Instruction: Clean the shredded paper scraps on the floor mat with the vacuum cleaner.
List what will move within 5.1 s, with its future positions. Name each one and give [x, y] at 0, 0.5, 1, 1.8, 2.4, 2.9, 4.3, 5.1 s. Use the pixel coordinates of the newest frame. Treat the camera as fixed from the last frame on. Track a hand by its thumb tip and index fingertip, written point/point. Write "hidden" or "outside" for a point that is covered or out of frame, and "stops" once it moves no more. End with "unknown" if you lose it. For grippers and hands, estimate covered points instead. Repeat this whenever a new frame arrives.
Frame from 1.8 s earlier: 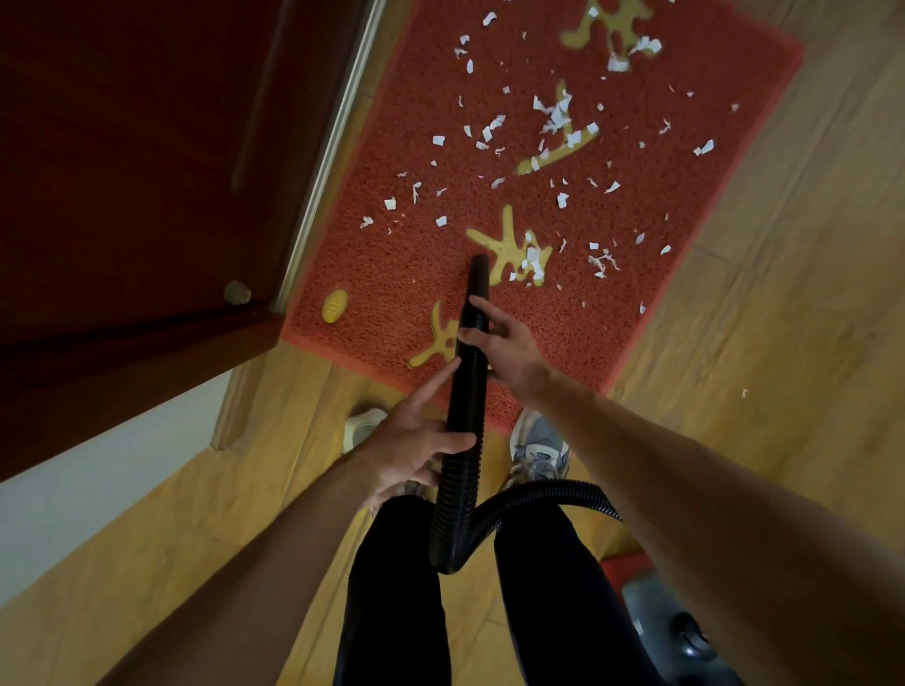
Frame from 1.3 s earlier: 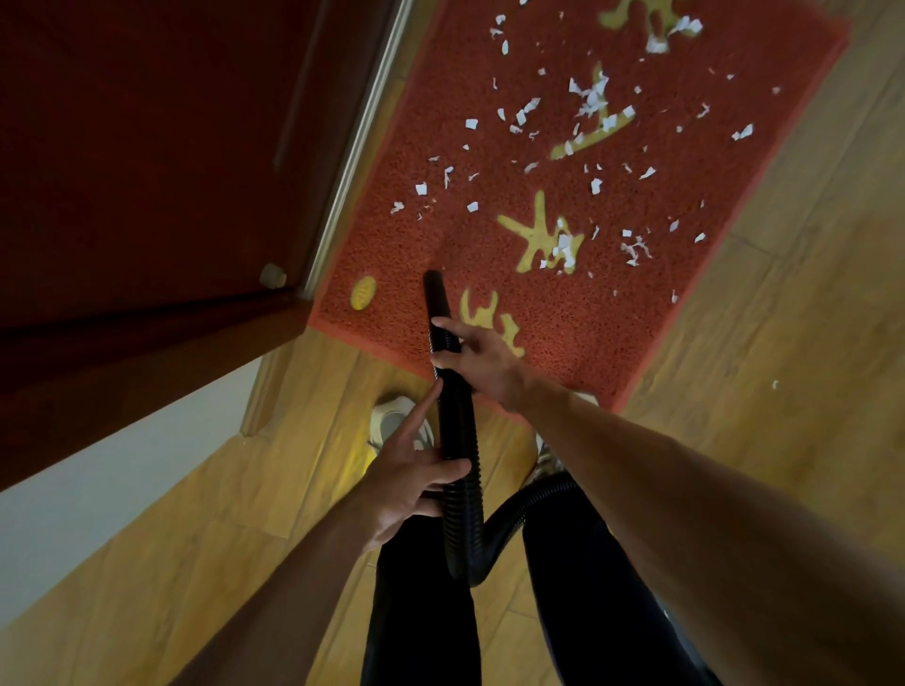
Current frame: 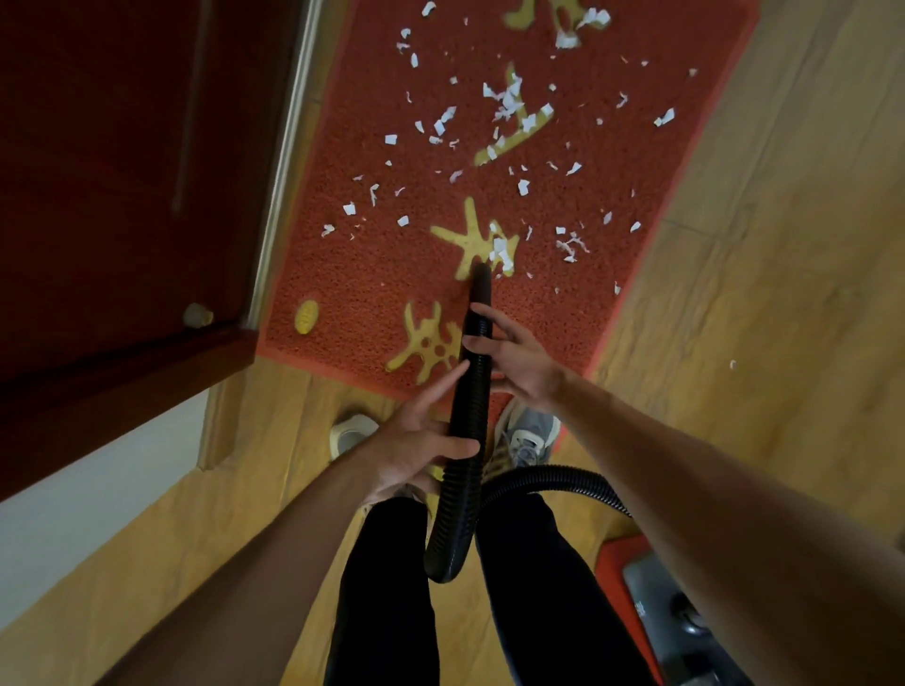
black ribbed vacuum hose: [468, 421] [490, 416] [507, 401] [511, 394] [547, 422] [514, 416] [519, 424] [597, 420]
left hand: [477, 450]/[474, 362] [505, 442]/[501, 349] [522, 428]/[520, 335] [523, 421]/[528, 331] [563, 452]/[581, 363] [529, 450]/[549, 359] [533, 455]/[550, 367] [620, 449]/[641, 371]
right hand: [464, 345]/[468, 310] [486, 338]/[488, 301] [504, 324]/[508, 289] [514, 318]/[519, 285] [563, 349]/[569, 320] [523, 338]/[529, 308] [531, 345]/[541, 316] [624, 352]/[630, 330]

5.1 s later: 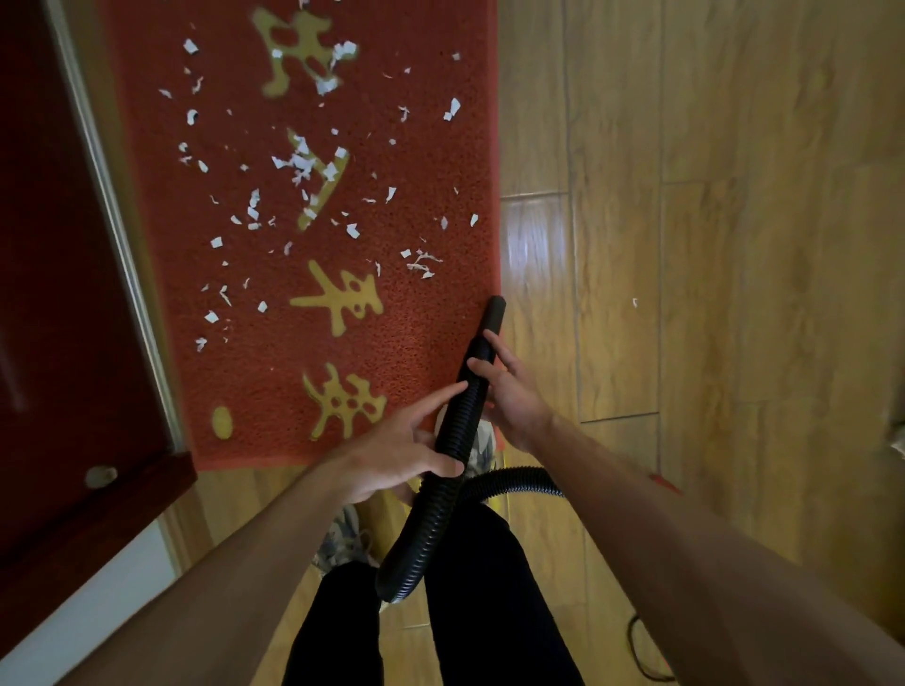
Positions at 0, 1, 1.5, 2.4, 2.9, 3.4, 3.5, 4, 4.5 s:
black ribbed vacuum hose: [452, 443] [364, 436] [337, 413] [341, 396] [278, 400] [291, 378] [301, 376] [291, 357] [324, 341]
left hand: [459, 473]/[470, 384] [356, 474]/[368, 382] [327, 445]/[337, 355] [329, 419]/[337, 336] [257, 432]/[270, 344] [279, 418]/[281, 320] [295, 413]/[291, 316] [286, 388]/[276, 295] [318, 368]/[316, 274]
right hand: [467, 363]/[479, 333] [378, 359]/[399, 320] [345, 331]/[366, 295] [345, 312]/[363, 278] [274, 319]/[300, 286] [283, 300]/[306, 270] [294, 299]/[313, 270] [282, 279]/[300, 249] [315, 259]/[337, 231]

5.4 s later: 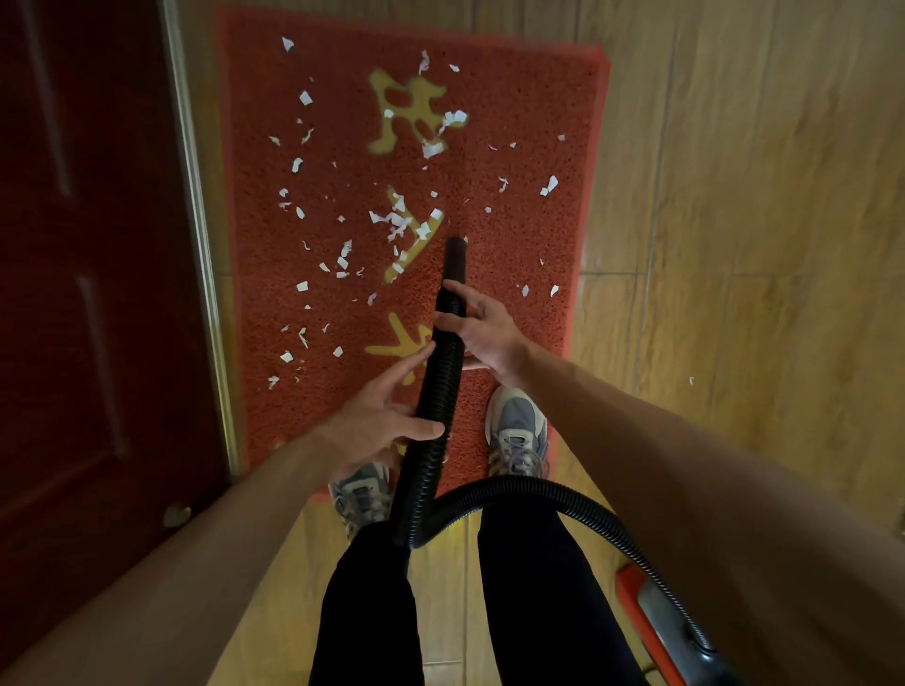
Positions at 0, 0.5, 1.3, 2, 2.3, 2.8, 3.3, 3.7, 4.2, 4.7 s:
black ribbed vacuum hose: [436, 403] [467, 407] [456, 402] [528, 426] [525, 408] [512, 372] [468, 361] [512, 344] [503, 321] [532, 309]
left hand: [440, 439]/[441, 348] [473, 444]/[481, 351] [463, 439]/[462, 344] [537, 457]/[552, 369] [536, 436]/[549, 348] [524, 397]/[527, 307] [482, 391]/[467, 301] [524, 370]/[516, 286] [515, 345]/[500, 262] [547, 329]/[534, 248]
right hand: [433, 320]/[445, 283] [475, 322]/[488, 289] [455, 322]/[469, 284] [546, 348]/[557, 322] [541, 327]/[551, 300] [516, 285]/[528, 252] [456, 277]/[460, 238] [502, 259]/[507, 221] [487, 236]/[489, 196] [521, 223]/[525, 184]

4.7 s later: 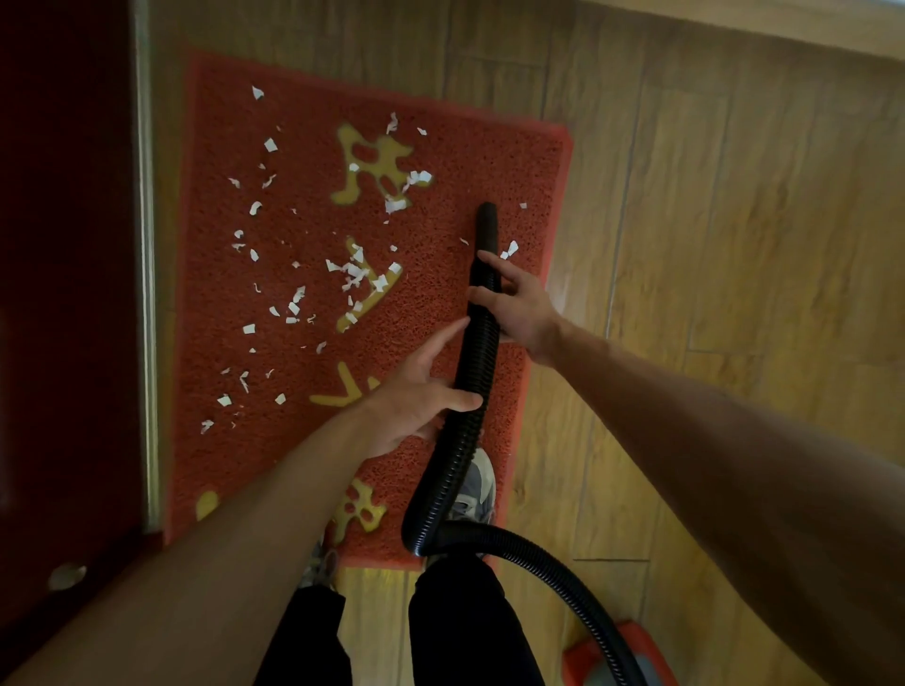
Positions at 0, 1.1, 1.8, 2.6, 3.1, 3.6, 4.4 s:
black ribbed vacuum hose: [471, 382] [518, 409] [511, 367] [404, 346] [377, 333] [432, 315] [408, 284]
left hand: [480, 407]/[475, 320] [526, 435]/[528, 346] [523, 385]/[522, 298] [407, 369]/[391, 274] [376, 358]/[365, 265] [429, 329]/[427, 246] [405, 300]/[400, 219]
right hand: [467, 292]/[476, 253] [522, 319]/[530, 284] [514, 273]/[520, 240] [392, 252]/[402, 220] [369, 242]/[376, 209] [435, 228]/[446, 201] [403, 195]/[410, 162]

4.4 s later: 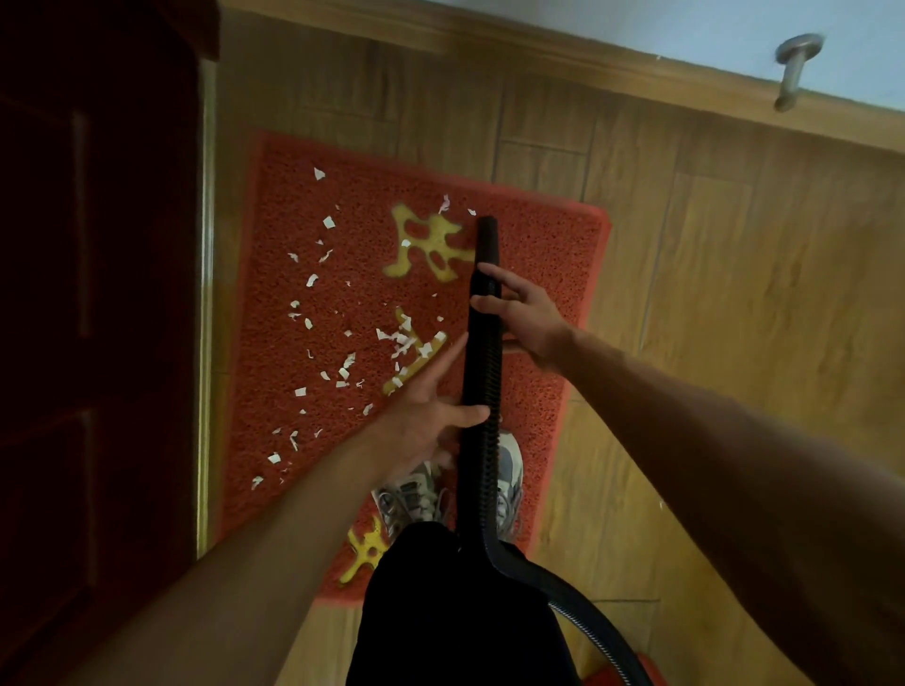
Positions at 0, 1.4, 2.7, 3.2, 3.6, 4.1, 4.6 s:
black ribbed vacuum hose: [481, 392] [436, 423] [470, 517] [446, 534] [421, 562] [352, 623] [395, 553]
left hand: [487, 419]/[476, 335] [444, 454]/[419, 371] [485, 560]/[452, 462] [459, 575]/[429, 482] [424, 607]/[397, 510] outside/[324, 577] [397, 597]/[368, 507]
right hand: [474, 304]/[477, 267] [414, 341]/[408, 305] [448, 426]/[447, 388] [427, 445]/[425, 407] [397, 471]/[399, 430] [326, 536]/[325, 489] [373, 463]/[373, 419]

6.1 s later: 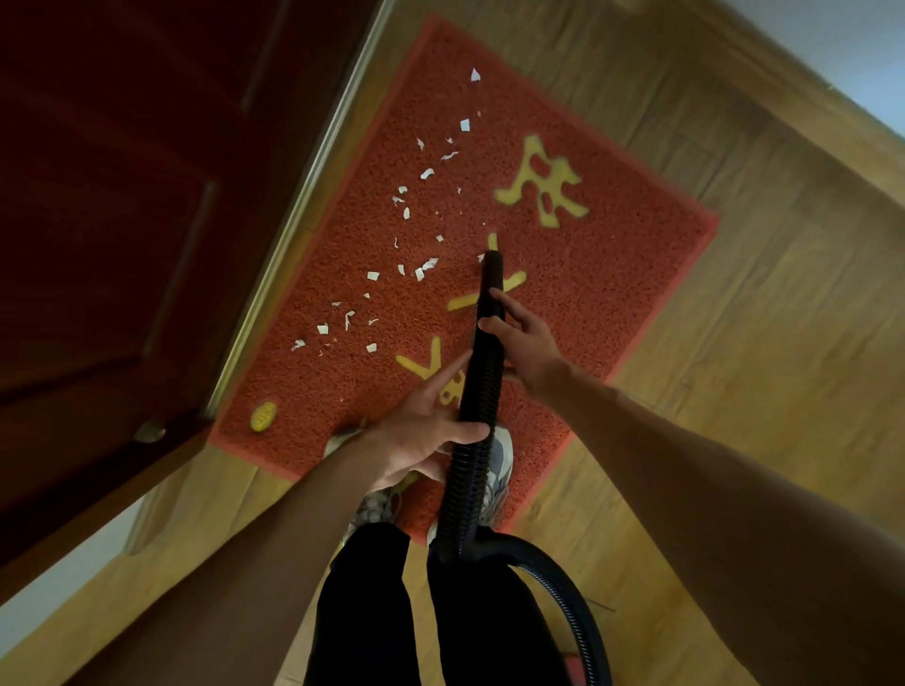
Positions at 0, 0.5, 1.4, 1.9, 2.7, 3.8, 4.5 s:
black ribbed vacuum hose: [478, 410] [480, 416] [474, 373] [450, 356] [461, 304] [491, 214] [437, 257]
left hand: [485, 434]/[474, 349] [490, 444]/[477, 359] [481, 394]/[471, 316] [454, 379]/[443, 301] [465, 324]/[454, 248] [502, 222]/[483, 156] [445, 266]/[426, 207]
right hand: [481, 324]/[489, 292] [480, 332]/[481, 300] [467, 287]/[472, 253] [437, 272]/[441, 238] [447, 219]/[449, 190] [477, 123]/[483, 93] [416, 174]/[422, 148]

